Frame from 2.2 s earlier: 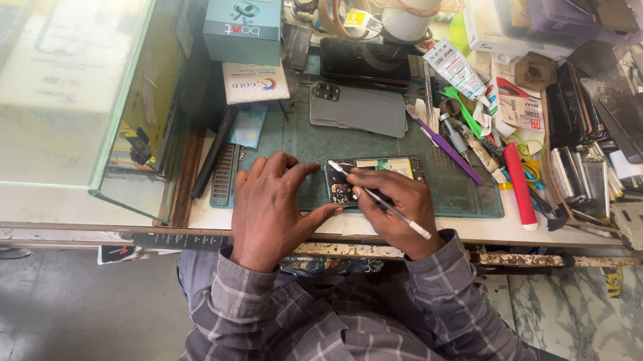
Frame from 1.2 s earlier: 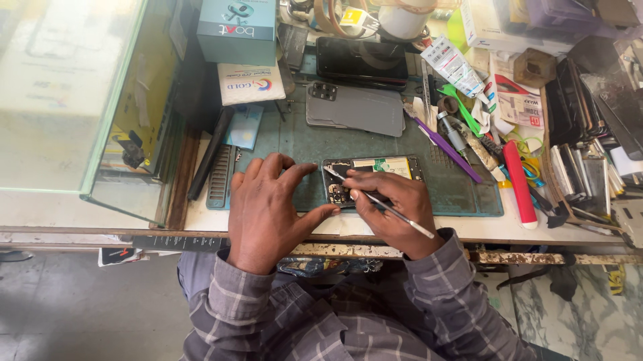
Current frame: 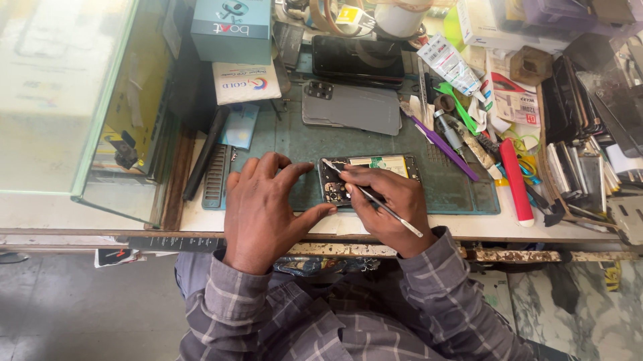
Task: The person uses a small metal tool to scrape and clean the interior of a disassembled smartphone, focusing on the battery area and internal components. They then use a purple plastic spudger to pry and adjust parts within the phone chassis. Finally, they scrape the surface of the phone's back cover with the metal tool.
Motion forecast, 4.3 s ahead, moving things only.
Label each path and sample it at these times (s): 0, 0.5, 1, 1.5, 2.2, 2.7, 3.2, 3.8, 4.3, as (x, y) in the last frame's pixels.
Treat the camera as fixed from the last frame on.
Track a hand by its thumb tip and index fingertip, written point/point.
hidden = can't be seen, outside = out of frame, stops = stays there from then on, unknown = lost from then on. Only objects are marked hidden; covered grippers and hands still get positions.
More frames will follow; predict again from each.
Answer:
thin metal scraping tool: (372, 199) (377, 203) (374, 201) (375, 195) (382, 208) (394, 211) (394, 214) (380, 210) (381, 217)
right hand: (352, 191)/(348, 178) (351, 195)/(347, 183) (350, 192)/(346, 179) (353, 190)/(349, 177) (355, 202)/(354, 195) (365, 211)/(364, 207) (368, 212)/(366, 209) (353, 201)/(351, 194) (354, 209)/(349, 201)

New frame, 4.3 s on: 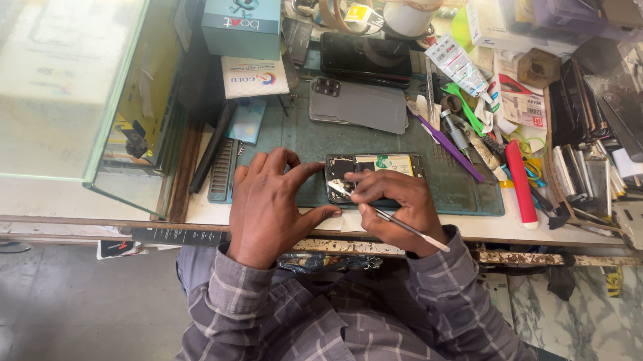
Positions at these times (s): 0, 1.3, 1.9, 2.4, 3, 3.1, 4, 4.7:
thin metal scraping tool: (388, 216) (368, 204) (384, 205) (452, 202) (467, 205) (471, 208) (479, 228) (463, 211)
opened smartphone with exposed battery: (375, 176) (375, 177) (376, 179) (376, 179) (388, 178) stops
left hand: (339, 218)/(319, 166) (339, 217)/(321, 165) (339, 210)/(325, 165) (337, 207)/(325, 164) (342, 203)/(333, 160) stops
right hand: (361, 207)/(357, 199) (349, 193)/(347, 180) (363, 189)/(363, 178) (424, 179)/(426, 169) (445, 181)/(449, 173) (448, 187)/(452, 178) (453, 203)/(457, 199) (444, 188)/(447, 182)

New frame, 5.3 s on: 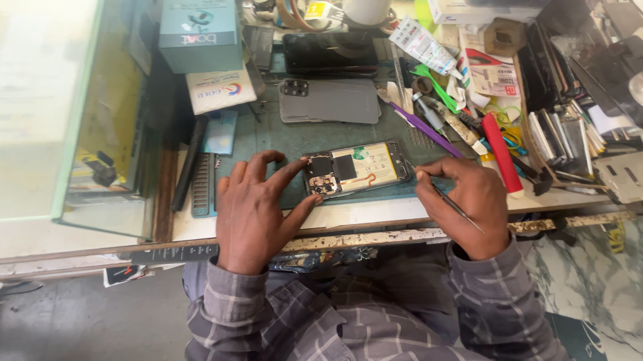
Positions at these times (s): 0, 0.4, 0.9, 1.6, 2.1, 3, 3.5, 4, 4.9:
thin metal scraping tool: (443, 196) (436, 181) (469, 212) (452, 163) (475, 143) (469, 149) (460, 155) (461, 154) (403, 186)
left hand: (317, 200)/(302, 159) (317, 199)/(301, 159) (318, 199)/(301, 159) (327, 207)/(294, 150) (321, 199)/(312, 144) stops
right hand: (419, 176)/(423, 168) (414, 161)/(417, 154) (435, 197)/(435, 192) (441, 167)/(436, 157) (452, 157)/(441, 160) (439, 166)/(432, 167) (427, 173)/(421, 173) (427, 172)/(421, 172) (369, 195)/(360, 189)

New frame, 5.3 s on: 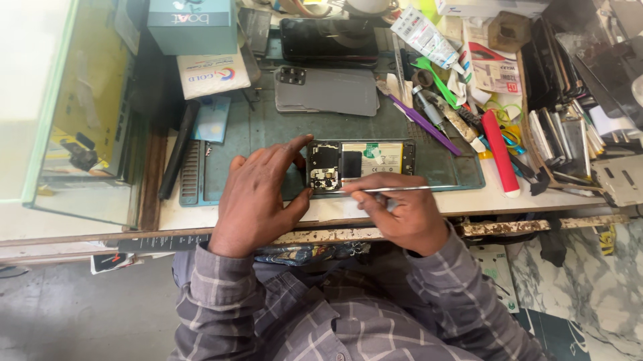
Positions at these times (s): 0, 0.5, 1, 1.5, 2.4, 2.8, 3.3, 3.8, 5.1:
thin metal scraping tool: (392, 190) (394, 190) (377, 209) (394, 199) (387, 197) (385, 195) (394, 201) (394, 199) (398, 211)
left hand: (305, 193)/(308, 134) (299, 193)/(307, 134) (299, 195)/(306, 134) (312, 197)/(302, 142) (317, 196)/(300, 144) stops
right hand: (361, 196)/(351, 188) (357, 195)/(348, 188) (344, 208)/(337, 194) (363, 185)/(364, 171) (356, 182)/(359, 169) (357, 179)/(360, 170) (361, 187)/(364, 179) (361, 185)/(365, 178) (361, 193)/(370, 190)

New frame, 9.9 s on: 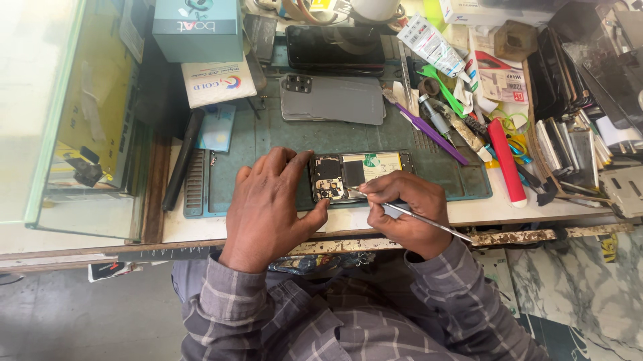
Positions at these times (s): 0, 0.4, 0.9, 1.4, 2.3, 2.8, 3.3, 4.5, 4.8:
thin metal scraping tool: (410, 214) (406, 215) (407, 215) (412, 218) (407, 212) (407, 214) (408, 213) (410, 213) (427, 206)
right hand: (368, 201)/(377, 198) (368, 202)/(378, 199) (367, 203)/(378, 199) (367, 203)/(378, 200) (368, 201)/(379, 198) (369, 200)/(379, 198) (369, 201)/(381, 197) (371, 202)/(382, 198) (382, 196)/(390, 195)

